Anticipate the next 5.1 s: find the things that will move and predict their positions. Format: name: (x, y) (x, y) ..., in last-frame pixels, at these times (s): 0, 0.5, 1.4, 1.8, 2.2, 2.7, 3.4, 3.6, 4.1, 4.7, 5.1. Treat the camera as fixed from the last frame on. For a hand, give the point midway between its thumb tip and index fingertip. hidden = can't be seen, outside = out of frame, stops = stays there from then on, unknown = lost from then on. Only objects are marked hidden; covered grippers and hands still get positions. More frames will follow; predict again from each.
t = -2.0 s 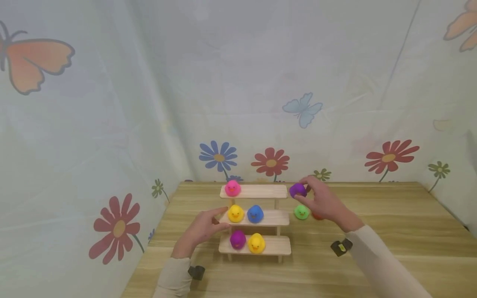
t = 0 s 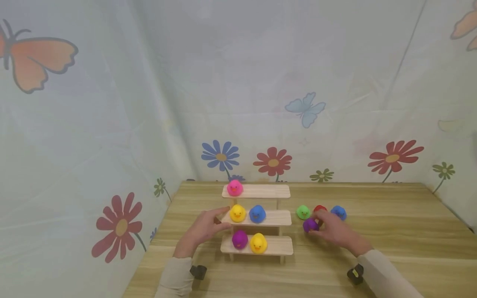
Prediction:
right hand: (303, 227) (301, 229) (301, 229) (302, 227) (302, 224) (295, 222) (280, 217) (276, 216) (265, 215) (256, 214) (252, 214)

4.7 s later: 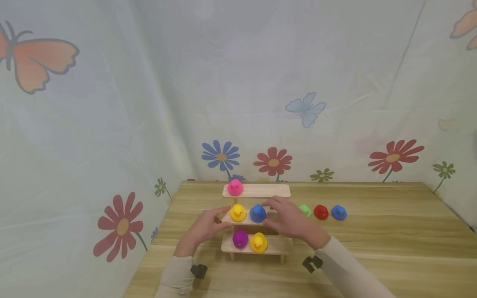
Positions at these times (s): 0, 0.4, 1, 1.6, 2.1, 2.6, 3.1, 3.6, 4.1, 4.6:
blue rubber duck: (258, 214) (258, 214) (258, 214) (258, 215) (269, 216) (285, 215) (298, 215) (309, 218) (318, 224) (326, 227)
right hand: (256, 214) (252, 213) (250, 213) (250, 215) (260, 216) (278, 215) (290, 214) (301, 217) (308, 222) (316, 225)

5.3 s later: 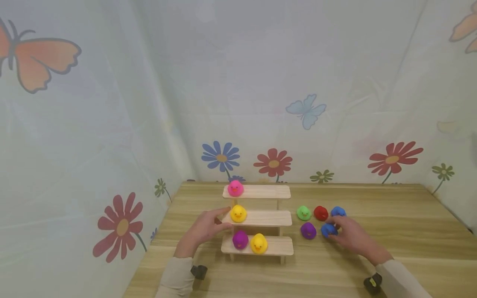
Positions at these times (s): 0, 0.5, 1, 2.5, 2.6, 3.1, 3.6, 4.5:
right hand: (320, 229) (319, 229) (318, 228) (301, 231) (299, 233) (280, 237) (262, 239) (251, 244)

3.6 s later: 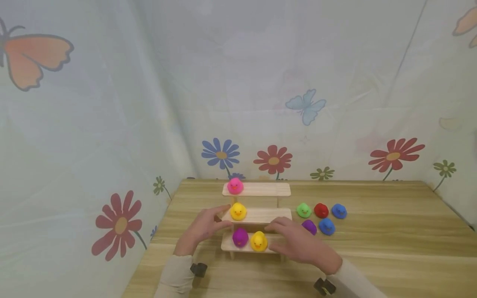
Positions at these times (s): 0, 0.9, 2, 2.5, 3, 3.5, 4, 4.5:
yellow rubber duck: (259, 242) (259, 241) (274, 240) (291, 238) (309, 231) (327, 226) (337, 224) (344, 224)
right hand: (262, 237) (250, 242) (267, 238) (285, 234) (303, 229) (320, 224) (329, 223) (335, 223)

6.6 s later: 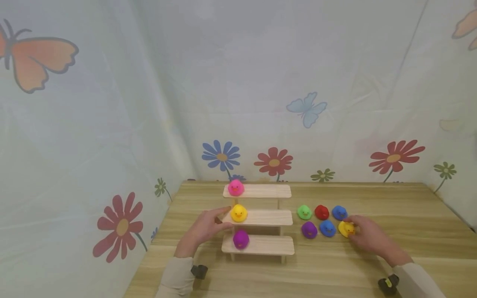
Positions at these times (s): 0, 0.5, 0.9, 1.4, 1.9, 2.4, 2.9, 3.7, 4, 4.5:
right hand: (339, 226) (328, 220) (314, 215) (292, 208) (270, 204) (254, 199) (243, 191) (232, 187) (230, 186) (229, 186)

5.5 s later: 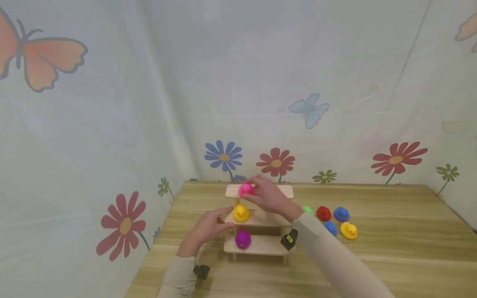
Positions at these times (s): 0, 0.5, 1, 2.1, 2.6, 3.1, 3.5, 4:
pink rubber duck: (247, 190) (261, 191) (275, 192) (306, 196) (312, 202) (314, 217) (314, 227) (318, 235)
right hand: (238, 191) (253, 191) (267, 192) (297, 195) (303, 202) (304, 216) (306, 224) (308, 233)

